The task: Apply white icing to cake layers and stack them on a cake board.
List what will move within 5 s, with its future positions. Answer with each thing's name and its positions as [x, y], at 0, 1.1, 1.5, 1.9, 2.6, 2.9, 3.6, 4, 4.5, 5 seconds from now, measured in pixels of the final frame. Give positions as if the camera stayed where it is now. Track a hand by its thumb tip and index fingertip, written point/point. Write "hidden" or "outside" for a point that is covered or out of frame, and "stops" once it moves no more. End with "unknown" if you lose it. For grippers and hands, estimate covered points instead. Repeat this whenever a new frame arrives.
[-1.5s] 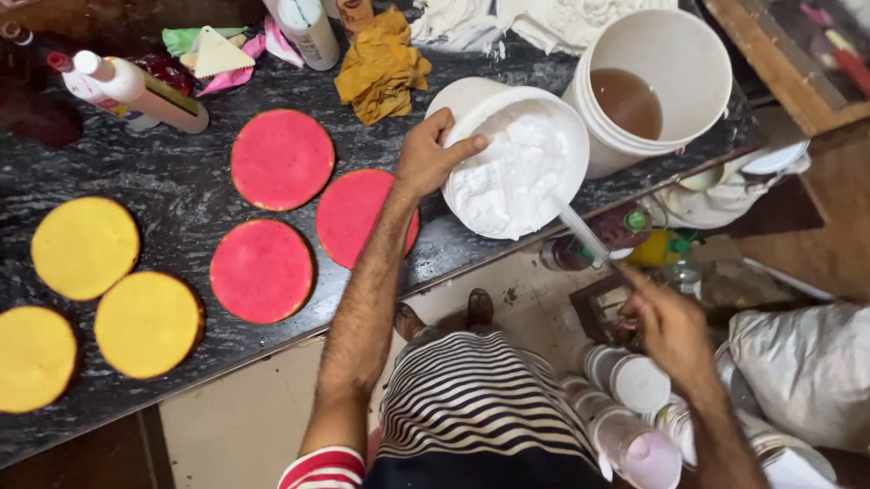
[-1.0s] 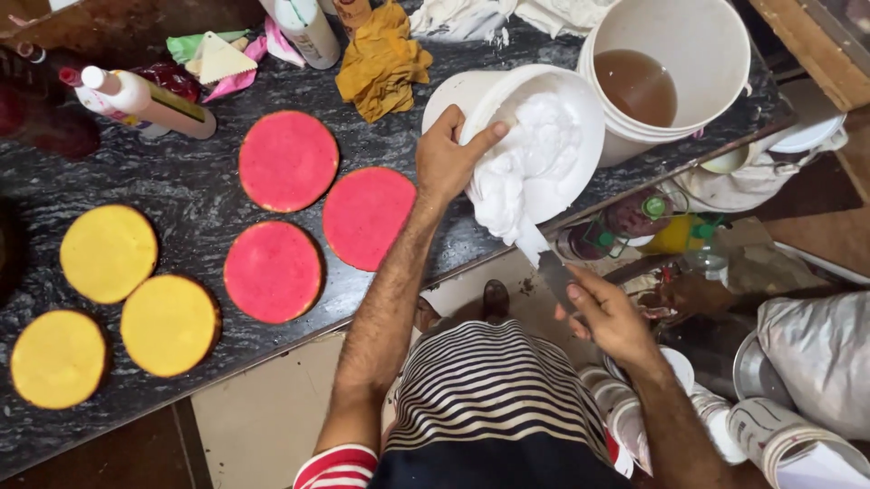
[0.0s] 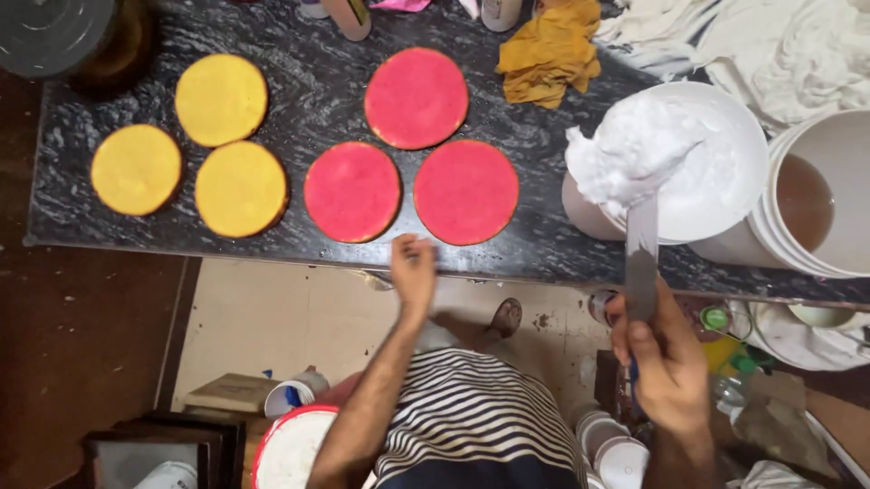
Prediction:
blue-handled icing spatula: [642, 265] [529, 298] [519, 248] [503, 253] [514, 233] [459, 240] [479, 266] [513, 243] [454, 270] [516, 242]
red cake layer: [465, 192] [471, 195] [473, 210] stops
left hand: [428, 243]/[418, 240] [464, 211]/[428, 197] [457, 220]/[446, 184] [330, 254]/[314, 242] [291, 240]/[297, 239] stops
right hand: [636, 330]/[623, 311] [515, 351]/[535, 309] [505, 295]/[513, 266] [499, 297]/[507, 268] [504, 262]/[513, 238] [467, 260]/[466, 236] [482, 290]/[481, 264] [500, 258]/[507, 236] [473, 296]/[467, 276] [518, 270]/[523, 250]

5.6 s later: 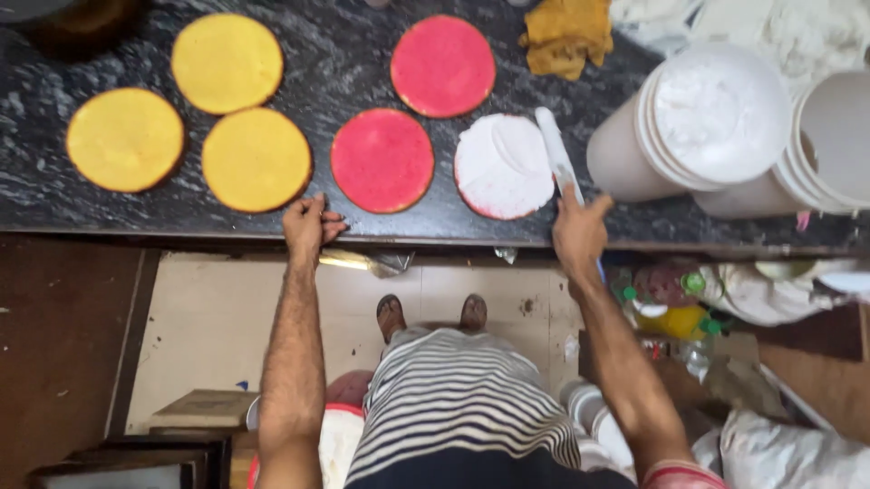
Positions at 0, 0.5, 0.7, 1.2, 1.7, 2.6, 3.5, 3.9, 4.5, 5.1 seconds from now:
blue-handled icing spatula: [565, 179] [508, 236] [546, 208] [512, 232] [401, 189] [547, 192] [585, 195] [492, 254] [571, 129] [468, 160]
right hand: [562, 199]/[570, 180] [534, 259]/[525, 242] [559, 242]/[557, 222] [523, 265]/[520, 245] [411, 217]/[404, 191] [541, 211]/[544, 190] [581, 221]/[588, 202] [511, 284]/[508, 263] [576, 127]/[574, 120] [494, 173]/[480, 156]

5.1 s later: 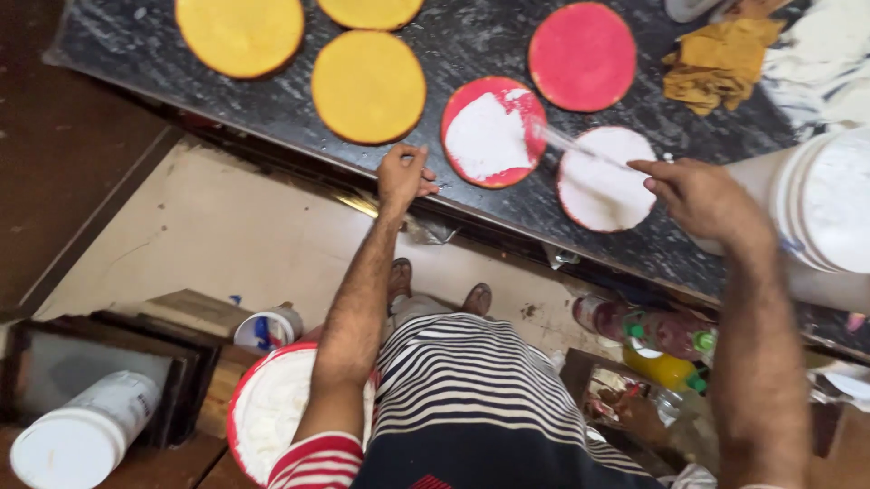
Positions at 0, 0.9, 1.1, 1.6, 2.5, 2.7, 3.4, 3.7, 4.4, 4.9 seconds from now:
blue-handled icing spatula: [618, 164] [548, 220] [841, 235] [811, 339] outside outside outside outside [741, 262] [553, 166]
left hand: [424, 149]/[421, 154] [424, 151]/[418, 154] [423, 150]/[418, 153] [425, 147]/[418, 155] [430, 146]/[423, 155] [431, 141]/[426, 150] [428, 142]/[424, 153] [425, 142]/[423, 154] [424, 150]/[420, 153] [335, 166]/[327, 168]
right hand: [646, 186]/[632, 164] [565, 261]/[565, 232] [803, 275]/[829, 252] [787, 385]/[817, 357] outside outside outside outside [744, 308]/[746, 266] [548, 202]/[559, 175]

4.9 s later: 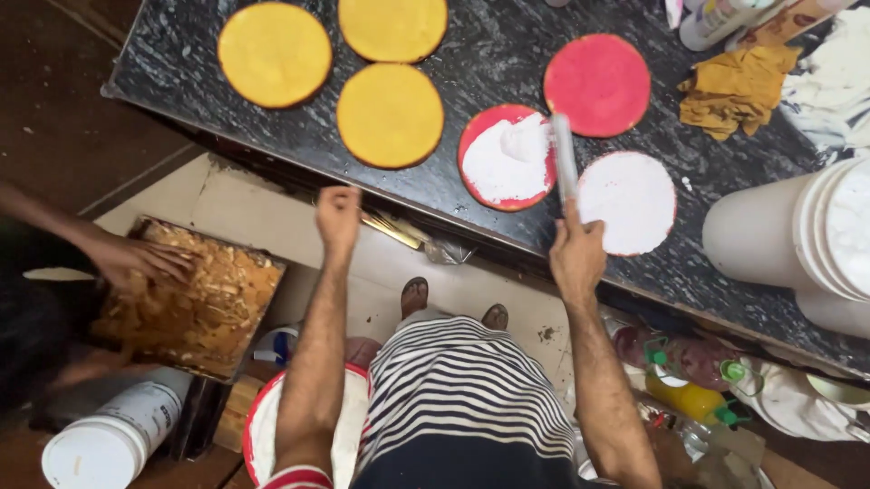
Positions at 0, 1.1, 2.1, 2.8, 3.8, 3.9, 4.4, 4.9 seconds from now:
blue-handled icing spatula: [567, 187] [526, 212] [515, 217] [540, 174] [529, 242] [514, 261] [504, 242] [512, 233]
left hand: [356, 187]/[349, 189] [324, 140]/[288, 168] [322, 136]/[299, 163] [320, 139]/[286, 168] [322, 133]/[301, 164] stops
right hand: [562, 222]/[573, 196] [531, 248]/[532, 224] [523, 249]/[521, 228] [539, 201]/[544, 179] [529, 272]/[532, 248] [522, 294]/[523, 271] [513, 273]/[511, 249] [515, 257]/[512, 237]

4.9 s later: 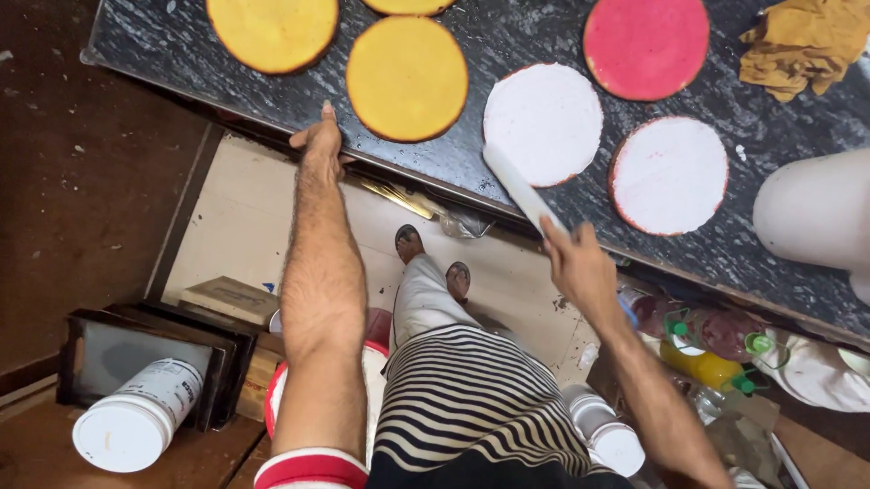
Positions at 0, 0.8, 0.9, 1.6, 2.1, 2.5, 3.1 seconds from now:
blue-handled icing spatula: [542, 217] [554, 191] [529, 221] [640, 81] [550, 138] [567, 165] [592, 203]
left hand: [325, 105]/[301, 142] [326, 106]/[302, 143] [325, 107]/[302, 145] [331, 106]/[299, 142] [337, 98]/[318, 133] [336, 97]/[304, 135] [331, 101]/[321, 130]
right hand: [545, 245]/[542, 221] [562, 225]/[561, 200] [543, 258]/[541, 233] [658, 87]/[646, 78] [579, 130]/[579, 124] unknown

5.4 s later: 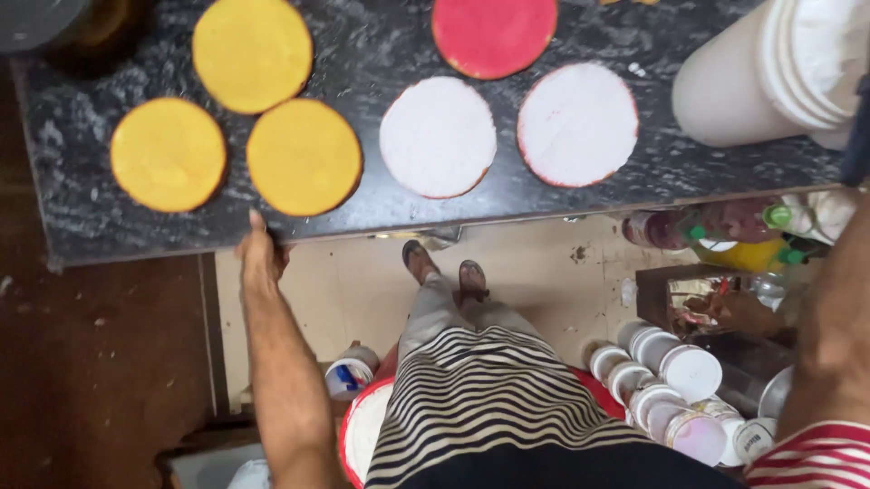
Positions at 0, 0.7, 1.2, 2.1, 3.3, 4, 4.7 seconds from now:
blue-handled icing spatula: [859, 129] outside stops
red cake layer: [438, 137] [438, 137] [438, 137] [444, 132] [590, 112] [597, 113] [594, 126]
left hand: [253, 206]/[260, 225] [379, 251]/[372, 240] [389, 189]/[365, 180] [394, 133]/[402, 130] [538, 119]/[533, 112] [559, 149]/[530, 98] [499, 8]/[474, 6]
right hand: [844, 75]/[861, 43] [734, 138]/[843, 94] [577, 158]/[583, 141] [489, 115]/[489, 108] [645, 97]/[639, 89] [680, 142]/[680, 127] [690, 191]/[691, 174]

